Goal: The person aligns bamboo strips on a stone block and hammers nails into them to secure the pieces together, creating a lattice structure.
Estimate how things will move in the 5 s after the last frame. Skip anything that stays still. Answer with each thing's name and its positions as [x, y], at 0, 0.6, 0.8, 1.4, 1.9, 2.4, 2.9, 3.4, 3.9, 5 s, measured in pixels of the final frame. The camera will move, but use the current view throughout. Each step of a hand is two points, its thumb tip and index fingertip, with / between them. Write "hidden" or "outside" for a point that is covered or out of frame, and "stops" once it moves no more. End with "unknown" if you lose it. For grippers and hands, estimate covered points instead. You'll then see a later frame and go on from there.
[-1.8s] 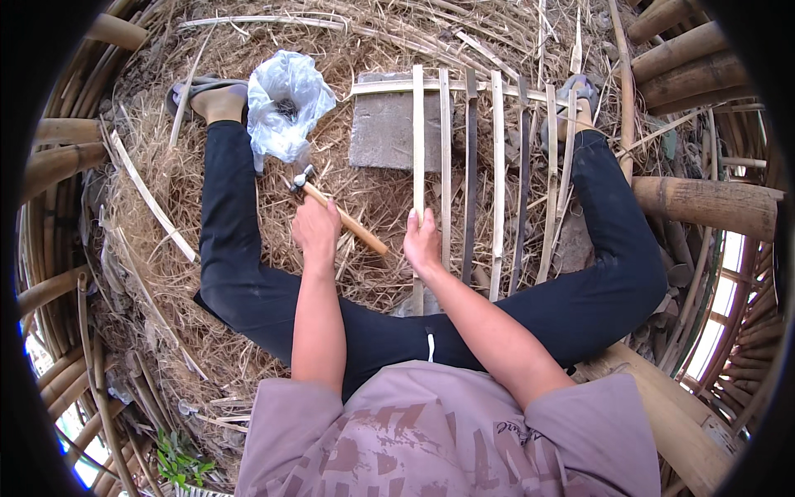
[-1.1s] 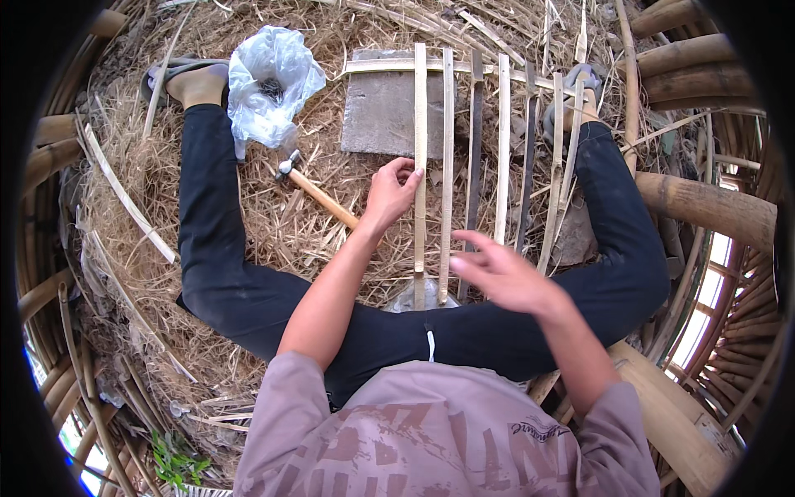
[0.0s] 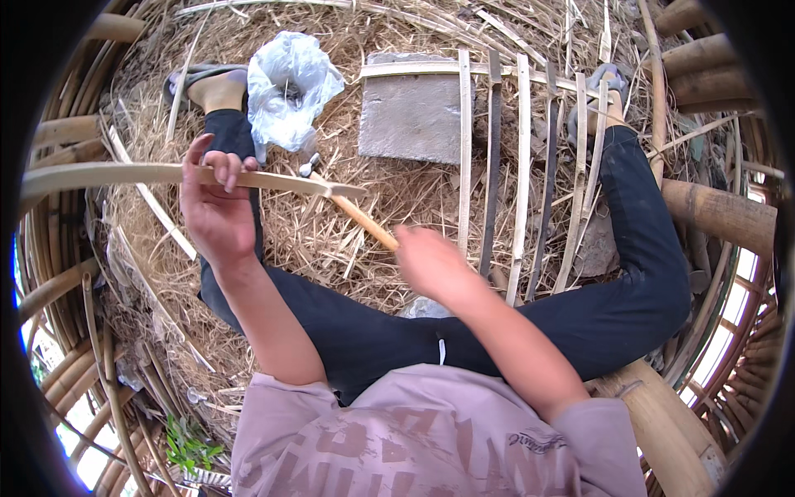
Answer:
ball-peen hammer with wooden handle: [355, 214] [353, 196] [368, 204] [370, 233] [397, 175] [377, 221] [374, 219] [380, 203] [377, 213] [389, 191]
pale flat bamboo strip: [205, 175] [226, 243] [226, 252] [172, 324] [223, 266] [202, 253] [216, 263] [213, 266] [216, 267] [201, 255]
left hand: [196, 163]/[217, 137] [190, 235]/[221, 242] [169, 267]/[205, 281] [121, 385]/[156, 387] [188, 250]/[230, 256] [145, 259]/[186, 265] [156, 277]/[205, 275] [156, 281]/[205, 276] [155, 279]/[207, 279] [162, 255]/[174, 216]
right hand: [416, 247]/[416, 240] [372, 222]/[385, 221] [388, 232]/[400, 236] [387, 268]/[379, 256] [425, 216]/[437, 213] [401, 247]/[415, 250] [399, 244]/[410, 240] [400, 239]/[411, 237] [401, 241]/[412, 240] [422, 237]/[431, 237]

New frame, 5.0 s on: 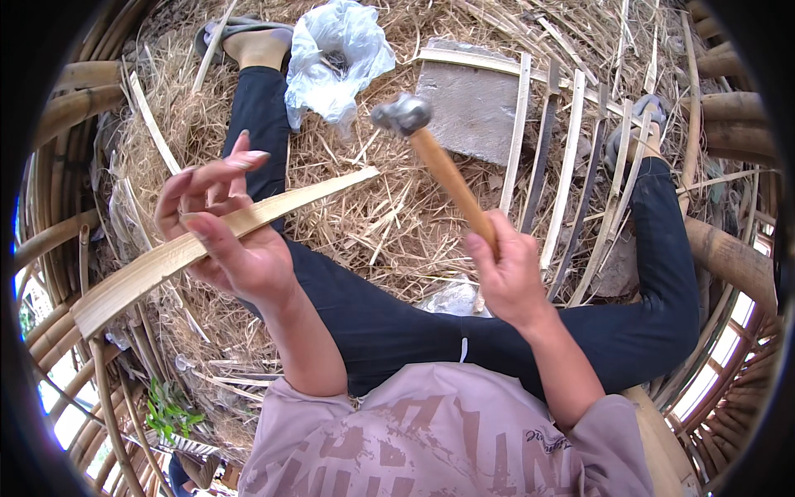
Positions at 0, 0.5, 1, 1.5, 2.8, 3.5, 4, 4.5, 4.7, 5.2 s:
ball-peen hammer with wooden handle: [452, 184] [716, 239] [735, 288] [728, 286] [714, 261] hidden hidden hidden hidden hidden
pale flat bamboo strip: [226, 227] [236, 138] [338, 91] [443, 160] [456, 175] stops
left hand: [177, 224]/[196, 176] [237, 134]/[190, 135] [315, 15]/[290, 0] [458, 79]/[445, 71] [469, 98]/[469, 104] [473, 100]/[473, 106] stops
right hand: [467, 235]/[473, 236] [695, 273]/[680, 268] [721, 305]/[706, 293] [715, 301]/[699, 291] [702, 286]/[684, 280] unknown

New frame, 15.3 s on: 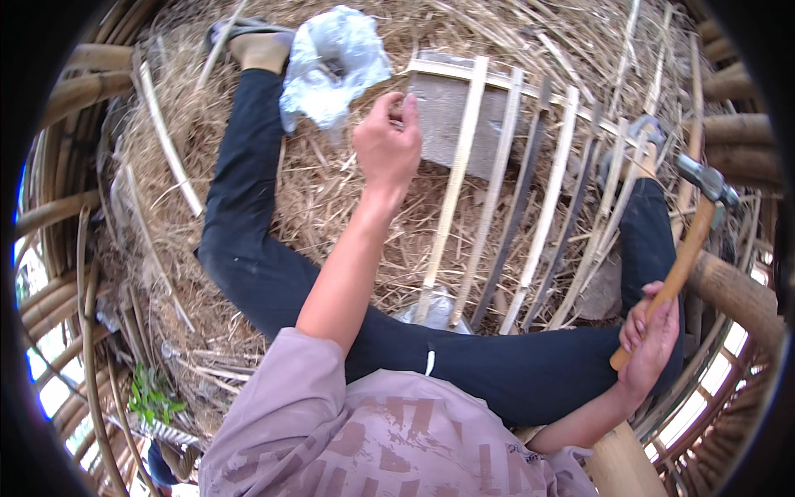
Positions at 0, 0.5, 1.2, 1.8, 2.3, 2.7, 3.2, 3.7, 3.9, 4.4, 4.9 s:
smartphone in dark red case: [200, 255] [199, 258] [177, 283] [152, 315] [342, 382] [235, 292] [199, 274] [209, 272] [209, 271] [175, 266] [159, 238]
left hand: [406, 101]/[395, 100] [203, 259]/[191, 261] [225, 261]/[209, 262] [140, 294]/[134, 274] [318, 383]/[343, 313] [211, 294]/[219, 240] [151, 269]/[178, 228] [156, 265]/[189, 224] [159, 262]/[195, 222] [131, 260]/[160, 220] [134, 238]/[150, 215]

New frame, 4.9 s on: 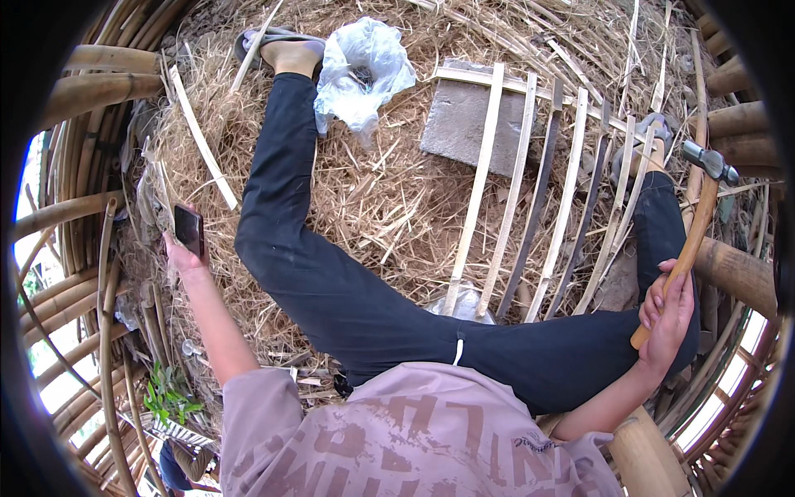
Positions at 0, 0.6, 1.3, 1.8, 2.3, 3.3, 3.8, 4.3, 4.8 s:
ball-peen hammer with wooden handle: [691, 247] [692, 252] [685, 246] [685, 247] [686, 247] [679, 247] [680, 241] stops
smartphone in dark red case: [189, 231] [227, 260] [225, 256] [226, 248] stops
left hand: [164, 229]/[181, 209] [191, 247]/[214, 232] [211, 249]/[203, 260] [285, 231]/[247, 214] [292, 251]/[253, 228] [379, 98]/[375, 88] [363, 84]/[361, 74] [362, 76]/[360, 72] [359, 74]/[355, 74]
right hand: [682, 271]/[663, 265] [680, 275]/[664, 270] [674, 270]/[657, 264] [677, 269]/[662, 265] [679, 269]/[664, 265] [671, 269]/[657, 266] [670, 269]/[658, 268] [669, 267]/[656, 267] [664, 265]/[653, 263]

